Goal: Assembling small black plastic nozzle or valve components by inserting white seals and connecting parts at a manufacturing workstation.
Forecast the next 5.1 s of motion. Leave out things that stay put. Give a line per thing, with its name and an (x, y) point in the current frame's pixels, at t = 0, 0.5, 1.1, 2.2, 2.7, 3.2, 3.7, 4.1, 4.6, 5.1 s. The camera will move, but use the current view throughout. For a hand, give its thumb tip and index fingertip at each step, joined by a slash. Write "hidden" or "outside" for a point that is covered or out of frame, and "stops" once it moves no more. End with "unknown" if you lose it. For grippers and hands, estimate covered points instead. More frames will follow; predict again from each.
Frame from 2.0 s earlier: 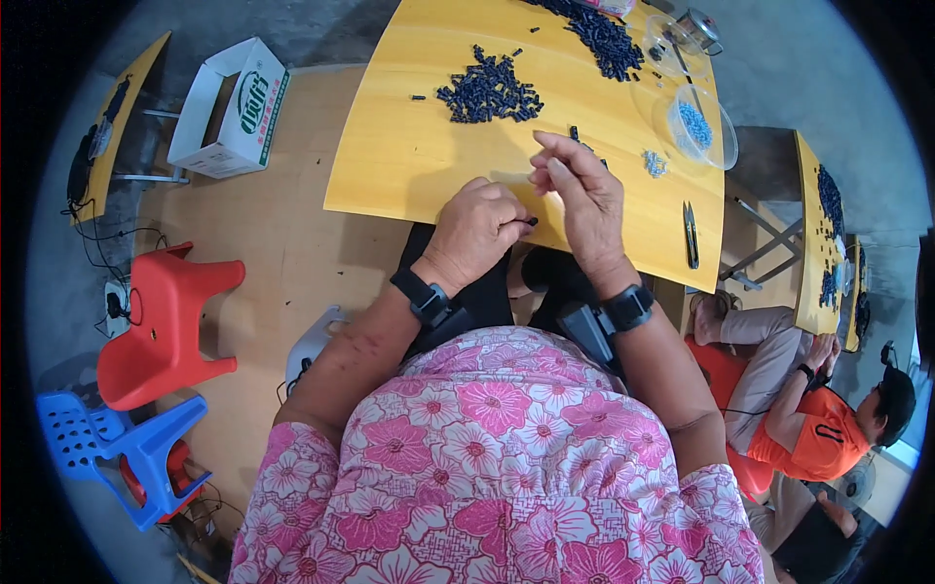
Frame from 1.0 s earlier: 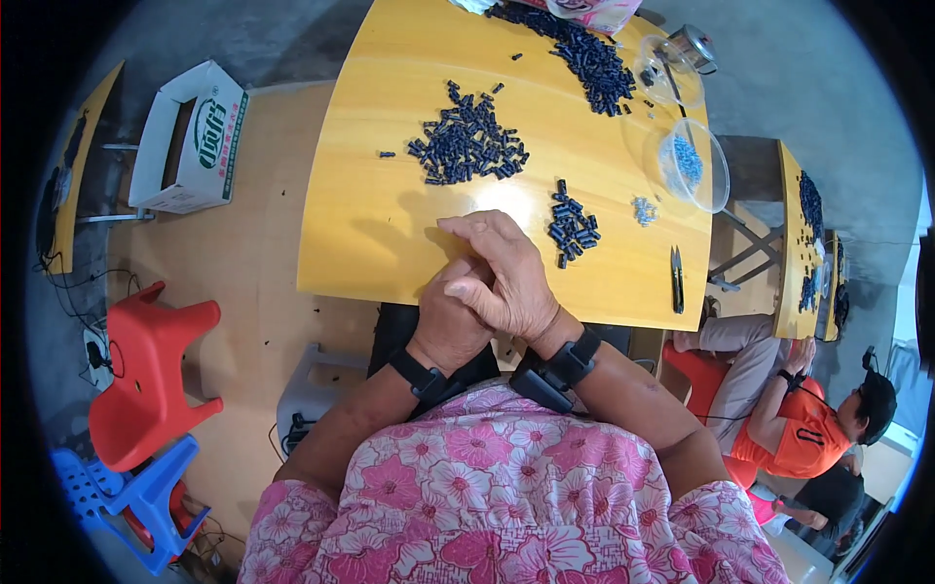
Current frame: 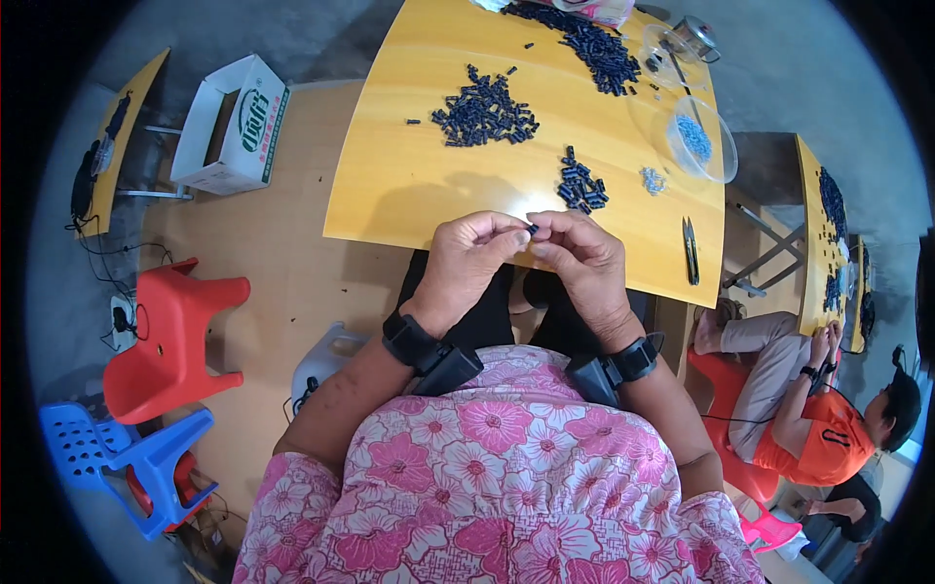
black plastic nozzle assembly: (532, 229) (555, 277) (566, 304) (576, 311) (586, 316) (586, 336) (636, 339) (651, 329) (742, 361) hidden
left hand: (520, 237)/(527, 235) (542, 283)/(549, 279) (553, 309)/(560, 298) (577, 334)/(587, 287) (582, 340)/(594, 293) (575, 350)/(597, 298) (584, 359)/(609, 320) (564, 353)/(584, 318) (519, 301)/(533, 267) (535, 275)/(544, 255)
right hand: (539, 244)/(533, 218) (558, 290)/(560, 269) (568, 318)/(570, 294) (577, 323)/(573, 301) (584, 331)/(581, 305) (579, 356)/(586, 331) (632, 351)/(646, 326) (647, 342)/(656, 315) (732, 367)/(743, 350) (656, 336)/(659, 325)

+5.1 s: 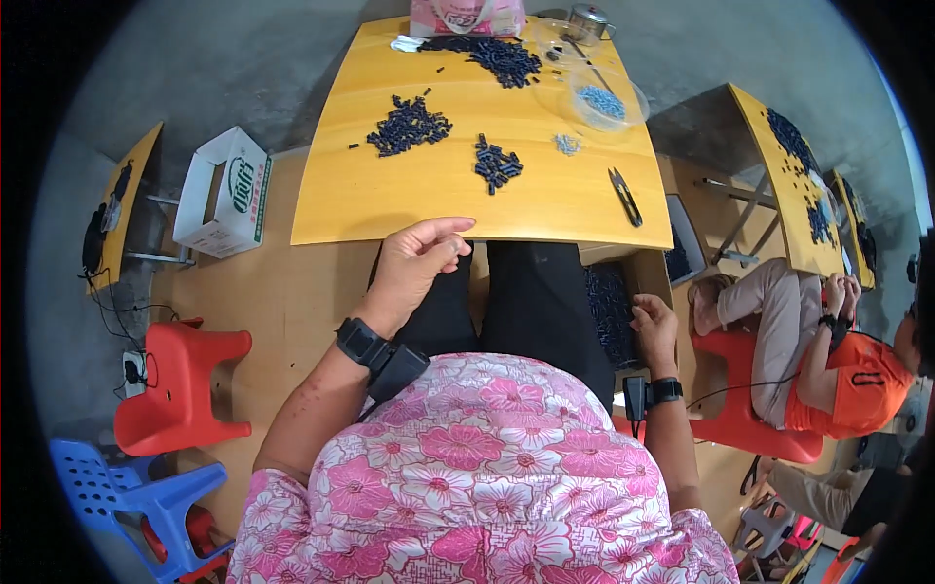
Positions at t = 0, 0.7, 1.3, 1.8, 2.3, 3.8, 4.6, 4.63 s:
black plastic valve housing: (491, 190) (491, 190) (486, 189) (481, 189) (480, 197) (478, 246) (462, 216) (464, 215)
left hand: (458, 240)/(467, 225) (452, 237)/(464, 222) (453, 242)/(467, 230) (452, 241)/(466, 229) (457, 242)/(465, 225) (476, 248)/(487, 245) (461, 231)/(462, 227) (461, 231)/(462, 228)
right hand: (634, 309)/(635, 298) (541, 211)/(539, 205) (499, 204)/(507, 197) (497, 200)/(503, 192) (497, 203)/(499, 197) (491, 258)/(487, 232) (568, 179)/(571, 175) (576, 174)/(579, 171)

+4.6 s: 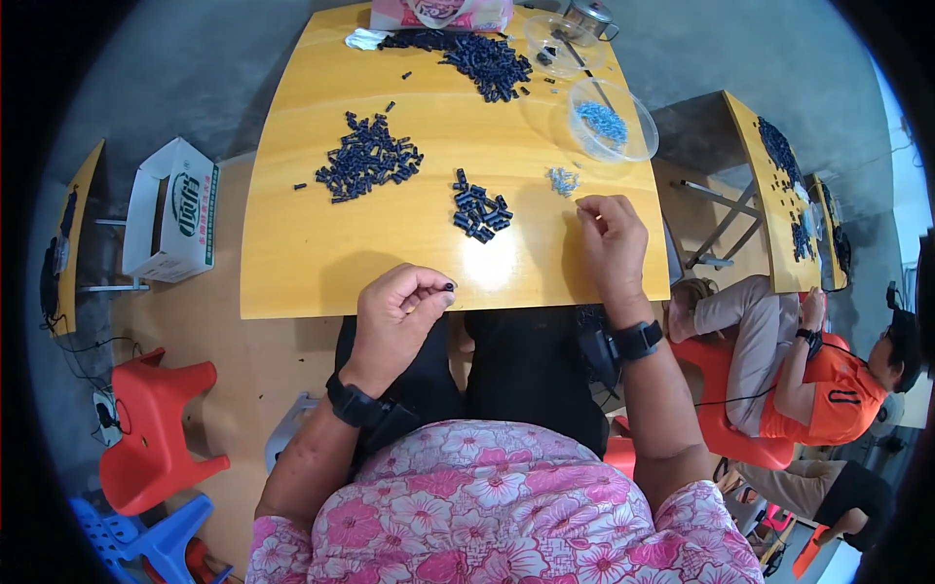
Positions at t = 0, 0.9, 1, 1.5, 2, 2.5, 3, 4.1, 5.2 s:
black plastic valve housing: (449, 288) (448, 292) (448, 292) (452, 291) (474, 314) (486, 362) (486, 390) (480, 361) (415, 285)
tiny pale seal: hidden hidden hidden hidden (528, 272) (496, 351) hidden hidden hidden
left hand: (442, 297)/(443, 293) (444, 302)/(443, 298) (444, 302)/(443, 297) (447, 299)/(446, 293) (471, 320)/(473, 312) (475, 359)/(477, 348) (478, 377)/(477, 366) (476, 359)/(478, 351) (423, 289)/(421, 280)
right hand: (574, 218)/(577, 214) (580, 207)/(578, 202) (579, 208)/(577, 205) (568, 220)/(567, 219) (536, 272)/(533, 267) (508, 346)/(498, 341) (505, 362)/(495, 356) (504, 347)/(483, 342) (429, 181)/(423, 175)

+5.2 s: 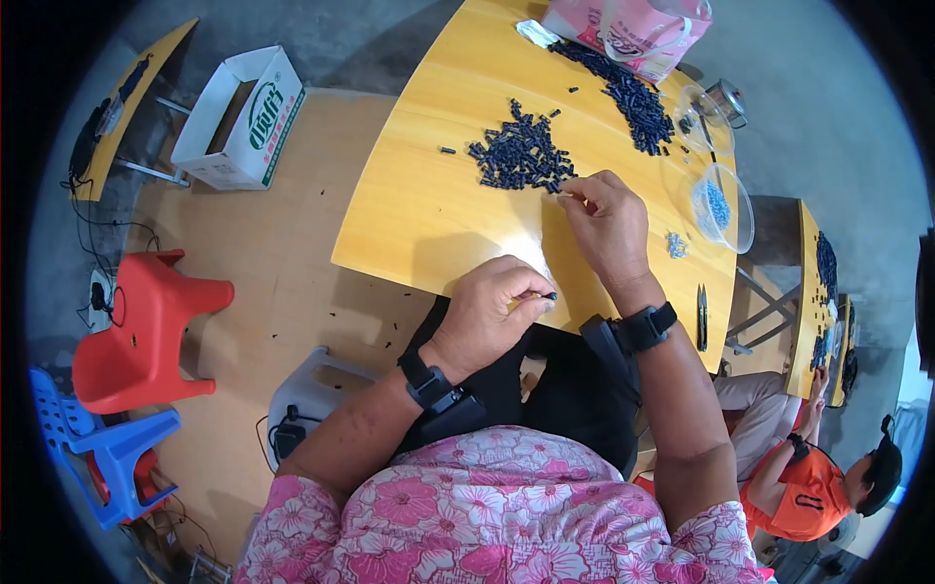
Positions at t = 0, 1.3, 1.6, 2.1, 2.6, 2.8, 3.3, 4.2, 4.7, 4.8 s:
black plastic valve housing: (551, 296) (542, 281) (554, 286) (574, 317) (597, 353) (476, 346) (593, 394) (595, 382) stops
small black plastic connector: (554, 188) (554, 218) (565, 281) (586, 314) (608, 351) (633, 330) (638, 370) (611, 370) (607, 373) (604, 373)
left hand: (542, 299)/(543, 290) (536, 298)/(539, 288) (545, 298)/(551, 286) (556, 344)/(561, 328) (584, 367)/(594, 354) (486, 358)/(494, 341) (582, 403)/(586, 391) unknown
right hand: (571, 199)/(567, 191) (570, 227)/(569, 222) (575, 286)/(573, 280) (580, 333)/(576, 325) (610, 357)/(612, 349) (642, 339)/(641, 329) (645, 371)/(642, 358) (622, 374)/(614, 366) stops

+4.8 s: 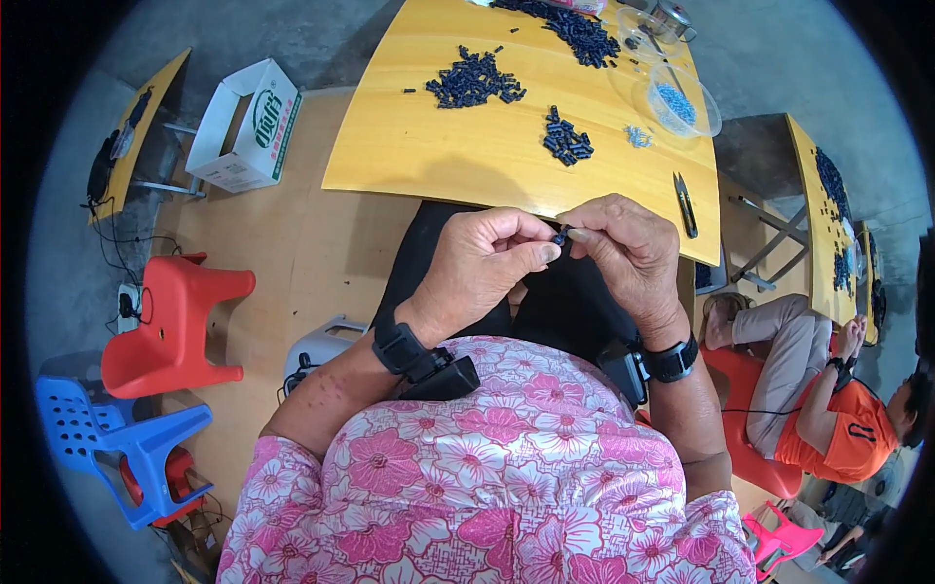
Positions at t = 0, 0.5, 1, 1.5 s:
black plastic valve housing: (558, 239) (558, 247) (551, 242) (578, 225)
small black plastic connector: (564, 231) (562, 240) (572, 229) (583, 217)
left hand: (546, 256)/(548, 247) (547, 260)/(548, 255) (537, 253)/(539, 250) (566, 243)/(557, 231)
right hand: (583, 236)/(566, 223) (587, 247)/(565, 228) (576, 237)/(555, 225) (587, 219)/(578, 207)

